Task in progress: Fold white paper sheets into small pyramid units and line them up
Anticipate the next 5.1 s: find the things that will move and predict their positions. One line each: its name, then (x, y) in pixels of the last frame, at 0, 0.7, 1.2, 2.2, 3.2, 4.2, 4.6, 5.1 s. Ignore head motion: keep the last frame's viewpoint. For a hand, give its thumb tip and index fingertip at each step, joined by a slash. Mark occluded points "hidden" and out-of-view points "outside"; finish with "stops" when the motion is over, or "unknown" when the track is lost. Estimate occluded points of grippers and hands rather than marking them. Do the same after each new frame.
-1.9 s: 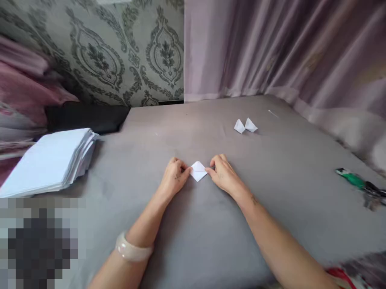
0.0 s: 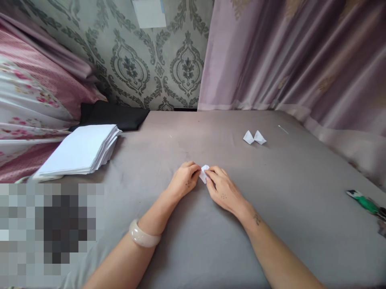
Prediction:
small folded white paper: (204, 173) (206, 174) (205, 174) (214, 167) (207, 173) stops
left hand: (198, 171)/(203, 173) (196, 177)/(205, 173) (197, 173)/(204, 171) (211, 173)/(207, 162) (201, 177)/(205, 180) (199, 172)/(197, 176) stops
right hand: (209, 178)/(202, 171) (217, 178)/(204, 173) (214, 179)/(204, 178) (211, 169)/(209, 172) (213, 179)/(209, 179) (215, 174)/(220, 181) stops

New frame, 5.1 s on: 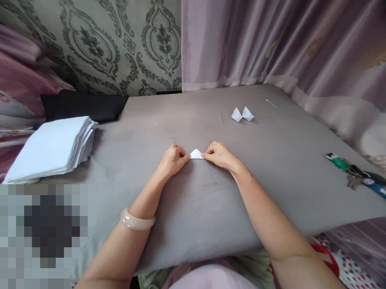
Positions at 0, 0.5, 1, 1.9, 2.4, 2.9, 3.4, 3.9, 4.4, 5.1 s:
left hand: (189, 156)/(186, 160) (190, 157)/(200, 156) (189, 157)/(200, 156) (188, 156)/(199, 156) (170, 146)/(172, 142) (182, 153)/(183, 152) (186, 157)/(188, 158) (185, 156)/(187, 158) (182, 154)/(184, 157) (192, 156)/(198, 157)
right hand: (204, 155)/(210, 160) (203, 155)/(207, 159) (217, 166)/(203, 158) (213, 157)/(200, 150) (195, 168)/(187, 157) (198, 170)/(188, 160) (204, 165)/(191, 157) (203, 166)/(191, 157) (199, 168)/(188, 158) (208, 161)/(194, 157)

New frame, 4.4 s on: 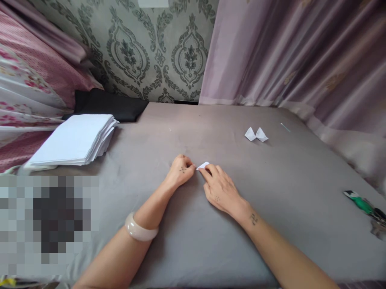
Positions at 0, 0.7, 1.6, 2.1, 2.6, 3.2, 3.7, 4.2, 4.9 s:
small folded white paper: (203, 166) (207, 167) (206, 166) (214, 165) (216, 173) (213, 162) (212, 162) (215, 174) (218, 187)
left hand: (192, 165)/(194, 168) (203, 169)/(208, 170) (205, 169)/(205, 166) (212, 168)/(207, 158) (216, 172)/(213, 171) (211, 166)/(209, 162) (210, 165)/(209, 161) (213, 166)/(215, 178) (216, 184)/(214, 186)
right hand: (209, 182)/(198, 170) (218, 176)/(205, 170) (217, 177)/(205, 172) (214, 169)/(214, 158) (216, 171)/(212, 168) (220, 173)/(216, 159) (220, 170)/(214, 166) (221, 175)/(213, 177) (224, 187)/(219, 190)

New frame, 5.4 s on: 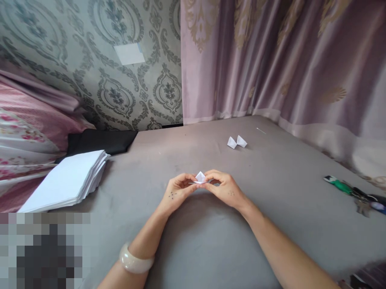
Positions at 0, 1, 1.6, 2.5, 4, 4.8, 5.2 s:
left hand: (201, 186)/(197, 184) (201, 186)/(198, 176) (196, 178)/(195, 177) (206, 186)/(200, 193) (197, 190)/(198, 191) (196, 188)/(198, 188) (196, 189)/(196, 192)
right hand: (201, 185)/(202, 184) (201, 183)/(201, 186) (202, 178)/(198, 175) (203, 175)/(199, 178) (205, 191)/(199, 189) stops

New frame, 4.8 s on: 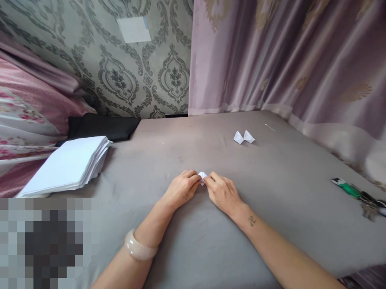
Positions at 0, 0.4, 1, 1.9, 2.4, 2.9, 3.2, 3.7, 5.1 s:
small folded white paper: (203, 177) (202, 177) (202, 178) (202, 178) (202, 179) (203, 177) (201, 168) (200, 164) (202, 169)
left hand: (201, 181)/(203, 182) (201, 182)/(200, 185) (199, 178)/(199, 180) (199, 177)/(195, 179) (199, 177)/(197, 177) (202, 175)/(200, 175) (199, 166)/(200, 164) (199, 166)/(200, 164) (199, 172)/(201, 173)
right hand: (208, 182)/(206, 184) (208, 182)/(205, 183) (206, 177)/(204, 181) (205, 178)/(209, 180) (205, 178)/(210, 178) (204, 177)/(205, 173) (204, 169)/(205, 167) (202, 171)/(205, 162) (206, 171)/(203, 172)

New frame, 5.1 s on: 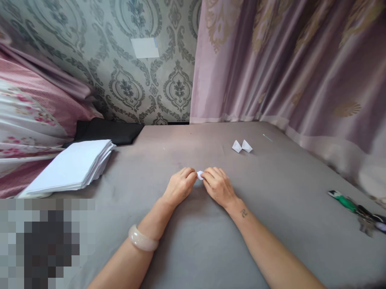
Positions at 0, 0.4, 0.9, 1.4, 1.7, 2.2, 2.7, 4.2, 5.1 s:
right hand: (204, 178)/(200, 178) (204, 177)/(200, 177) (202, 184)/(200, 184) (203, 181)/(200, 183) (203, 179)/(203, 183) (202, 181)/(202, 181) (200, 183)/(204, 180) (199, 176)/(199, 186) (200, 183)/(198, 177)

